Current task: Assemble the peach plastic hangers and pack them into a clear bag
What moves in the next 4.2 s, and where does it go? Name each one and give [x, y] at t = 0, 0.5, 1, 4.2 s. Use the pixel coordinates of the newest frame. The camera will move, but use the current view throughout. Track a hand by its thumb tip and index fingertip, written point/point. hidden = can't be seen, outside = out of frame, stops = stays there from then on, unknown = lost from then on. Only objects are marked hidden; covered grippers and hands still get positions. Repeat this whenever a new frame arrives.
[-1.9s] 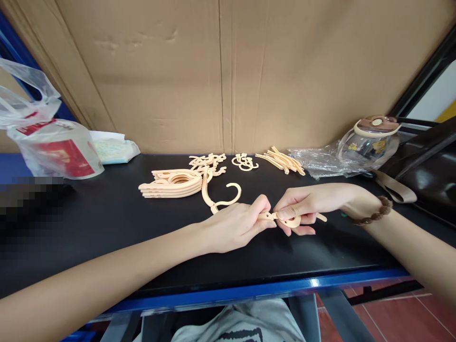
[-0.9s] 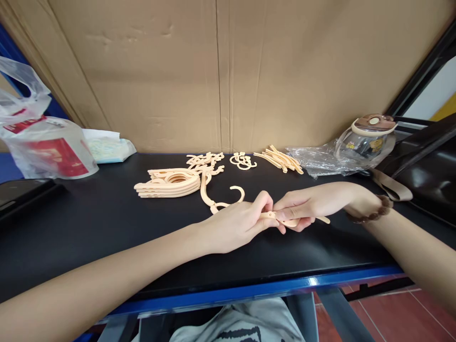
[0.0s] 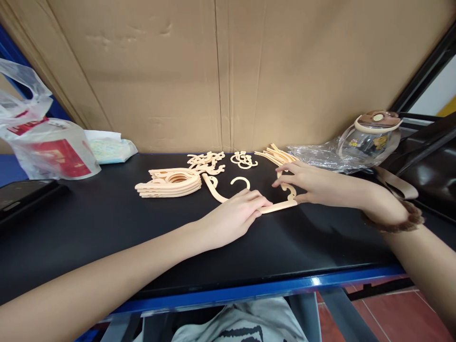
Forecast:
peach folding hanger: [246, 201] [251, 203] [251, 205] [150, 215]
left hand: [261, 210]/[273, 214] [262, 192]/[259, 187] [250, 177]/[251, 181] [216, 172]/[224, 172]
right hand: [292, 196]/[276, 191] [280, 204]/[276, 207] [278, 200]/[258, 201] [263, 201]/[249, 195]

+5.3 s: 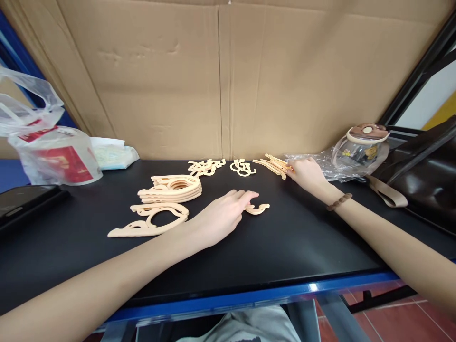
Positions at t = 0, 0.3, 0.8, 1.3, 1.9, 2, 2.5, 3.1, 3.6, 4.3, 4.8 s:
curved peach hanger arm: hidden hidden hidden [273, 168] [279, 164] [279, 164] [281, 162] [254, 195] [256, 200] stops
curved peach hanger arm: hidden hidden hidden hidden hidden hidden hidden hidden [284, 167] [254, 189] [255, 195]
left hand: [235, 211]/[257, 199] [233, 213]/[257, 200] [235, 209]/[251, 197] [230, 206]/[241, 196] [231, 207]/[243, 198] [232, 206]/[243, 198] [232, 207]/[244, 199] [235, 206]/[244, 195] [235, 207]/[244, 202] [233, 194]/[242, 191] [236, 195]/[239, 198]
right hand: [291, 168]/[291, 173] [292, 167]/[290, 168] [294, 168]/[292, 169] [286, 173]/[287, 175] [291, 168]/[293, 175] [292, 168]/[293, 172] [297, 160]/[295, 165] [287, 179]/[294, 180] [288, 176]/[296, 180] [270, 188]/[271, 191] [281, 198]/[278, 201]

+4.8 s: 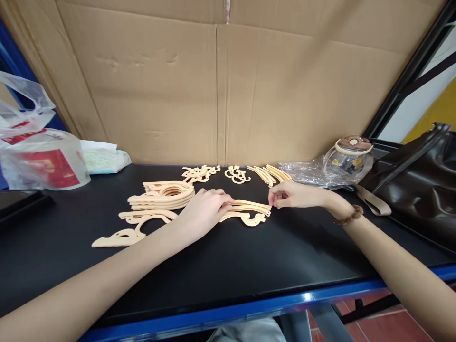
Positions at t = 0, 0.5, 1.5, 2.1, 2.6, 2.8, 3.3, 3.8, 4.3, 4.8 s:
curved peach hanger arm: [250, 208] [250, 208] [250, 208] [247, 209] [243, 207] [241, 205] [237, 201] [241, 202] [242, 206] [242, 206]
curved peach hanger arm: [249, 203] [248, 201] [258, 182] [246, 205] [243, 204] [241, 201] [236, 198] [241, 199] stops
left hand: [231, 203]/[234, 206] [232, 201]/[235, 204] [239, 192]/[240, 196] [235, 206]/[234, 205] [238, 208]/[233, 208] [234, 207]/[229, 207] [228, 200]/[224, 199] [248, 225]/[242, 215] [227, 205]/[235, 204] [226, 198]/[236, 192]
right hand: [275, 206]/[272, 209] [257, 201]/[257, 199] [258, 186]/[253, 183] [261, 206]/[260, 205] [258, 209]/[258, 206] [256, 208]/[253, 204] [251, 205]/[250, 203] [255, 201]/[252, 198] [251, 183]/[249, 181] [248, 170]/[248, 173]

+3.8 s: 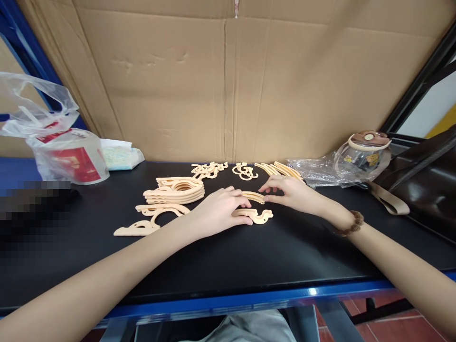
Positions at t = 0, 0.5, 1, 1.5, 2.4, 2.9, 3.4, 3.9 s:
curved peach hanger arm: [249, 194] [250, 197] [250, 197] [250, 197] [252, 198] [251, 195] [247, 191] [236, 186]
peach hanger hook: hidden hidden [248, 168] [261, 175] [276, 166] [281, 159] [272, 161] [270, 164]
left hand: [256, 220]/[250, 210] [235, 200]/[242, 199] [234, 194]/[244, 188] [251, 187]/[252, 190] [243, 204]/[243, 200] [240, 196]/[238, 201] [236, 189]/[239, 197] [240, 183]/[229, 196]
right hand: [263, 197]/[259, 193] [258, 179]/[257, 177] [256, 166]/[255, 169] [265, 175]/[262, 163] [262, 176]/[263, 176] [270, 164]/[269, 170] [269, 167]/[266, 170] [267, 171]/[264, 169]

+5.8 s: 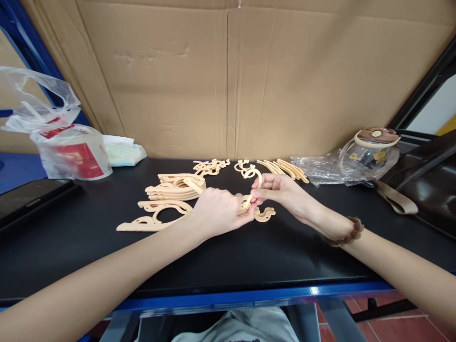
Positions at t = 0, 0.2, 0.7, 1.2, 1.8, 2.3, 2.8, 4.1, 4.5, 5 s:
curved peach hanger arm: [244, 198] [244, 198] [244, 198] [259, 169] [269, 208] [246, 194] [260, 180] [255, 187] [258, 182] [261, 187]
curved peach hanger arm: [217, 197] [216, 195] [213, 189] [214, 190] [217, 211] [215, 211] [213, 204] [220, 205] [220, 204] [225, 208]
peach hanger hook: [256, 181] [259, 178] [236, 153] [229, 154] [233, 171] [228, 172] [223, 164] [231, 156] [231, 163] [244, 168]
left hand: [251, 204]/[230, 209] [249, 199]/[231, 204] [236, 172]/[235, 183] [234, 166]/[237, 176] [242, 186]/[245, 188] [235, 191]/[239, 190] [229, 177]/[232, 179] [242, 172]/[247, 173] [241, 174]/[247, 180] [248, 182]/[255, 186]
right hand: [249, 194]/[255, 192] [248, 192]/[258, 192] [263, 189]/[252, 185] [267, 177]/[259, 176] [267, 184]/[272, 185] [258, 192]/[247, 188] [262, 181]/[260, 185] [258, 188]/[246, 184] [260, 182]/[256, 188] [259, 191]/[254, 190]

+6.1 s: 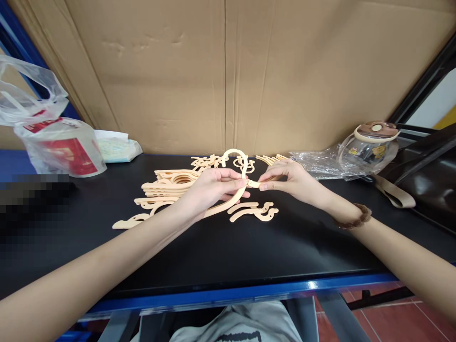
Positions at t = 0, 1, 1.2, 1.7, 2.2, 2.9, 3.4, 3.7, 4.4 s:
peach hanger end clip: [256, 207] [256, 207] [256, 207] [256, 207] [252, 206] [234, 177] [236, 185] [239, 190] [238, 191]
curved peach hanger arm: [261, 185] [275, 167] [274, 168] [303, 181] [334, 195] [341, 192] [335, 193] [332, 192] [337, 190]
curved peach hanger arm: [225, 205] [242, 165] [242, 167] [266, 176] [273, 172] [273, 174] [270, 184] [270, 186] [269, 188]
peach hanger hook: [239, 159] [265, 143] [263, 142] [303, 149] [310, 150] [307, 152] [290, 160] stops
left hand: [252, 183]/[248, 187] [228, 169]/[228, 171] [232, 171]/[231, 174] [246, 187]/[243, 171] [245, 202]/[241, 205] [242, 179]/[239, 186] [259, 193]/[234, 196] [261, 195]/[237, 200] [254, 194]/[238, 201]
right hand: [257, 187]/[258, 188] [270, 162]/[272, 163] [271, 160]/[277, 151] [259, 180]/[251, 172] [264, 175]/[259, 174] [260, 178]/[268, 183] [257, 188]/[272, 195] [259, 190]/[275, 197] [257, 193]/[274, 198]

